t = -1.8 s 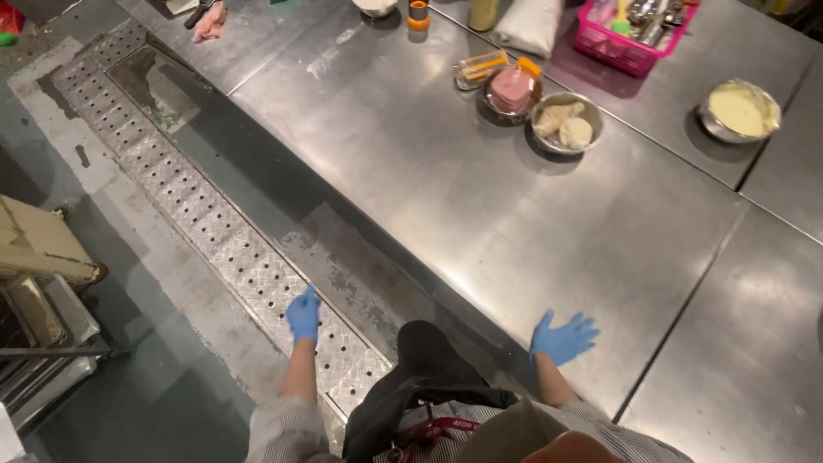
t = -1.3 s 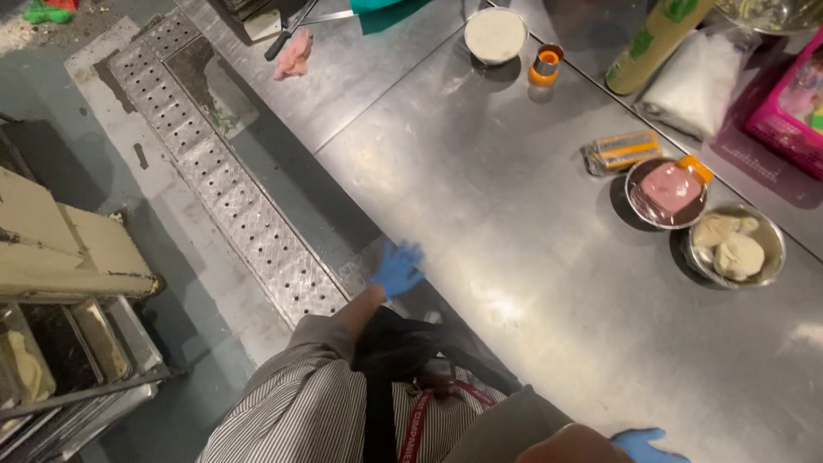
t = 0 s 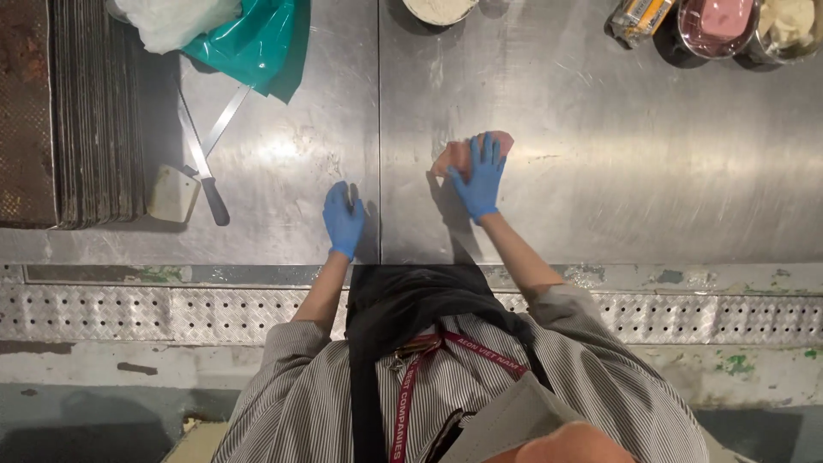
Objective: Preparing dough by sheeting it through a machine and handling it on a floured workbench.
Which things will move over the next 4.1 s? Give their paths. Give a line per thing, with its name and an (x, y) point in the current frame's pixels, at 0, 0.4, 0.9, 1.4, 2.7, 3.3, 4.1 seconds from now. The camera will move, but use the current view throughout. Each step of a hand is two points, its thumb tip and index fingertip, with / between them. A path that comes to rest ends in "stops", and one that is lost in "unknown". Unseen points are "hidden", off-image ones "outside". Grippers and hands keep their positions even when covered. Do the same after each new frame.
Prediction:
pink cleaning cloth: (471, 154) (473, 33) (524, 56) (349, 119) (305, 139) (345, 118) (384, 132)
left hand: (363, 193)/(348, 181) (383, 213)/(346, 192) (377, 215)/(340, 195) (292, 253)/(293, 239) (262, 154)/(267, 140) (323, 145)/(327, 134) (254, 144)/(280, 160)
right hand: (444, 170)/(468, 137) (440, 59)/(457, 32) (485, 80)/(505, 58) (358, 129)/(346, 129) (335, 130)/(315, 102) (383, 119)/(376, 117) (508, 88)/(491, 70)

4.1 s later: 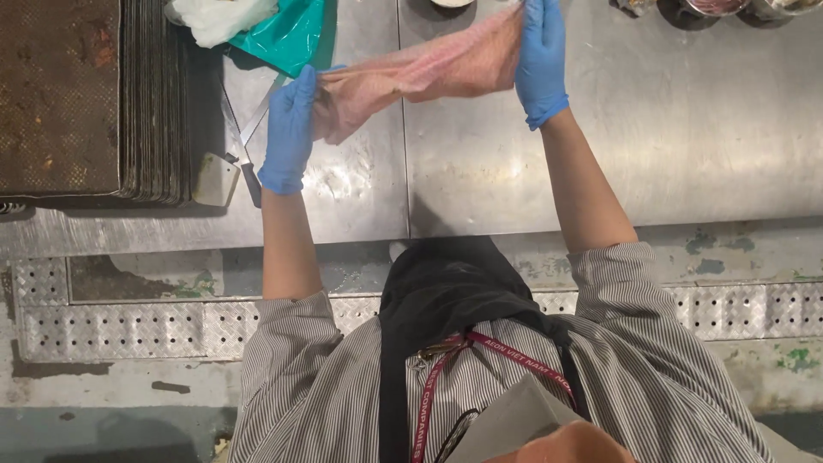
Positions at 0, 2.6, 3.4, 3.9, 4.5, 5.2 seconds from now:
pink cleaning cloth: (418, 75) (282, 186) stops
left hand: (307, 71)/(327, 93) (374, 189)/(365, 186) (376, 192)/(368, 180) stops

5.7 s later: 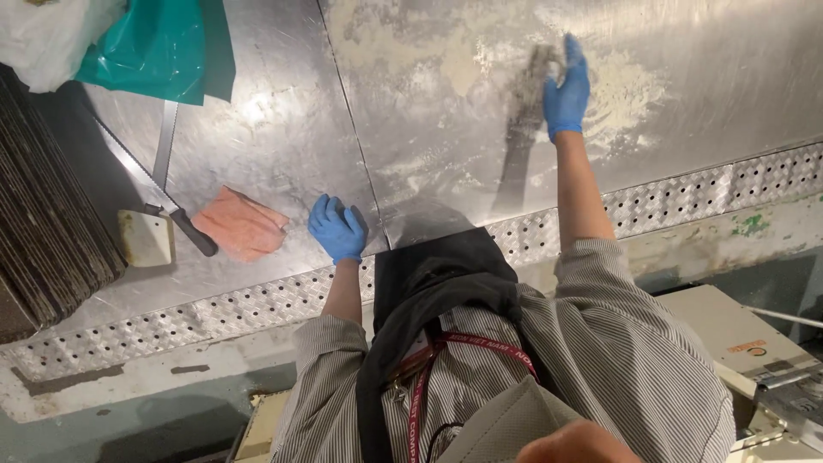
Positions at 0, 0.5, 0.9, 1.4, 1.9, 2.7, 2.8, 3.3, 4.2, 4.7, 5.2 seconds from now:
left hand: (349, 207)/(333, 196) (348, 210)/(332, 197) (348, 206)/(333, 193) (348, 206)/(336, 193) (347, 208)/(334, 196) (348, 207)/(334, 194) (347, 208)/(332, 195) (346, 208)/(332, 196) (349, 208)/(337, 197) (441, 128)/(453, 104) (517, 188)/(530, 168)
right hand: (546, 70)/(541, 39) (379, 17)/outside (460, 144)/(424, 139) (400, 157)/(390, 111) (406, 147)/(421, 107) (498, 102)/(531, 66) (414, 100)/(424, 50) outside (477, 105)/(503, 77) (453, 105)/(461, 85) (570, 170)/(553, 140)

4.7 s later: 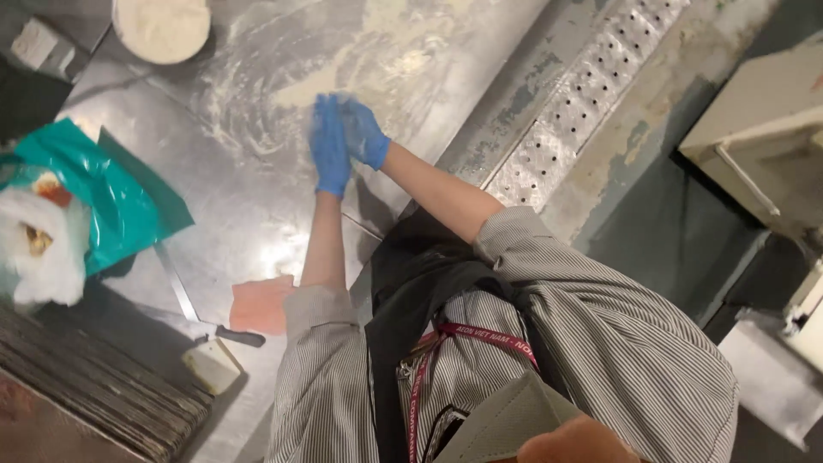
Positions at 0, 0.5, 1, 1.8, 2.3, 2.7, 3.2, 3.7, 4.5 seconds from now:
smooth pale dough slab: hidden hidden hidden outside outside outside outside outside (642, 301)
left hand: (335, 130)/(331, 108) (428, 120)/(427, 98) (603, 188)/(591, 148) outside outside outside outside (636, 411)/(624, 401) (399, 318)/(401, 305)
right hand: (329, 107)/(329, 91) (440, 67)/(416, 62) outside outside outside outside outside outside (700, 326)/(683, 272)

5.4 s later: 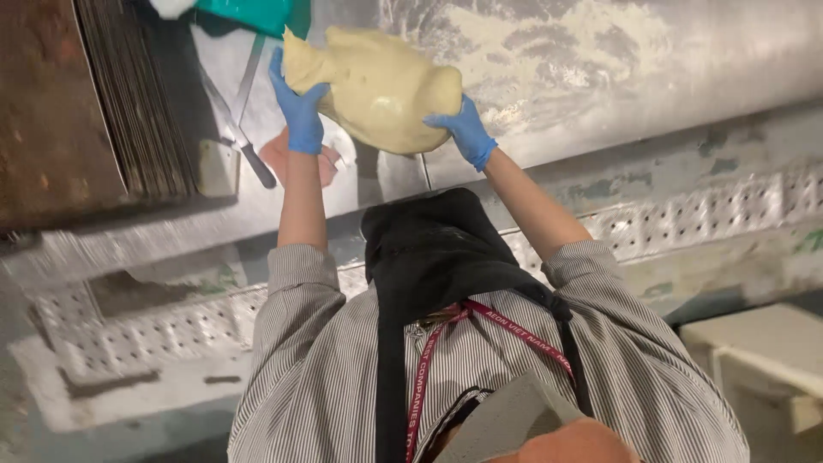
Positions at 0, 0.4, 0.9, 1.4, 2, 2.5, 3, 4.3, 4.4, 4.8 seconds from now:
smooth pale dough slab: (377, 90) (369, 88) (364, 77) stops
left hand: (326, 85)/(281, 46) (327, 60)/(299, 17) (499, 183)/(509, 155) (509, 397)/(535, 387) (484, 387)/(508, 380) (421, 451)/(417, 437) (415, 437)/(413, 425) (417, 436)/(418, 424) (417, 440)/(418, 426) outside
right hand: (425, 118)/(427, 93) (405, 168)/(411, 143) (484, 413)/(508, 421) outside outside (384, 455)/(391, 438) outside outside unknown

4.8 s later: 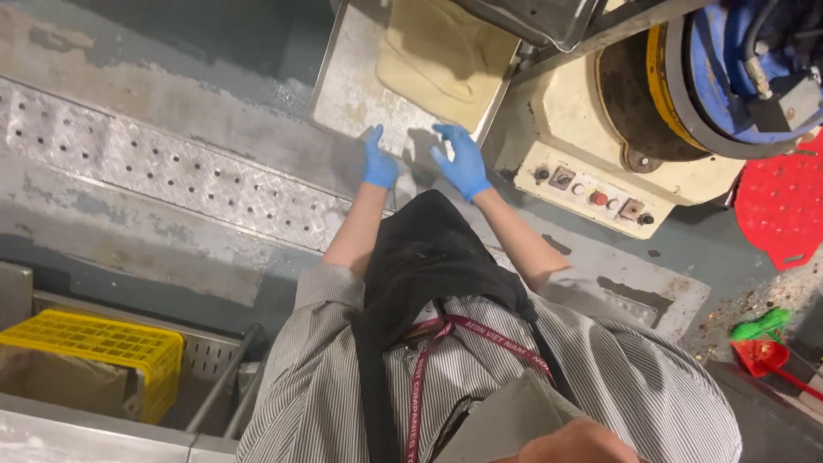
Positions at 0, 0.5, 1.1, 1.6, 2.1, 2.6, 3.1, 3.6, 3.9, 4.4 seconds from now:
lumpy pale dough slab: hidden hidden (432, 33) (425, 42) (426, 55) (595, 137) (391, 167) (145, 352) outside outside
silver baking tray: hidden (528, 34) (382, 127) (379, 137) (389, 132) (416, 11) hidden hidden hidden hidden
metal tray with flat folded dough: (418, 71) (410, 47) hidden hidden hidden hidden hidden hidden hidden hidden
left hand: (380, 127)/(392, 123) (406, 105)/(421, 79) (330, 219)/(328, 192) (312, 232)/(313, 227) (327, 222)/(324, 220) (391, 55)/(400, 56) (303, 140)/(317, 123) (174, 343)/(170, 313) (183, 461)/(161, 441) outside
right hand: (433, 143)/(437, 119) (493, 28)/(504, 21) (507, 132)/(526, 101) (510, 17)/(510, 8) (447, 94)/(455, 60) (580, 153)/(578, 51) (367, 192)/(298, 106) (117, 454)/(54, 439) outside outside

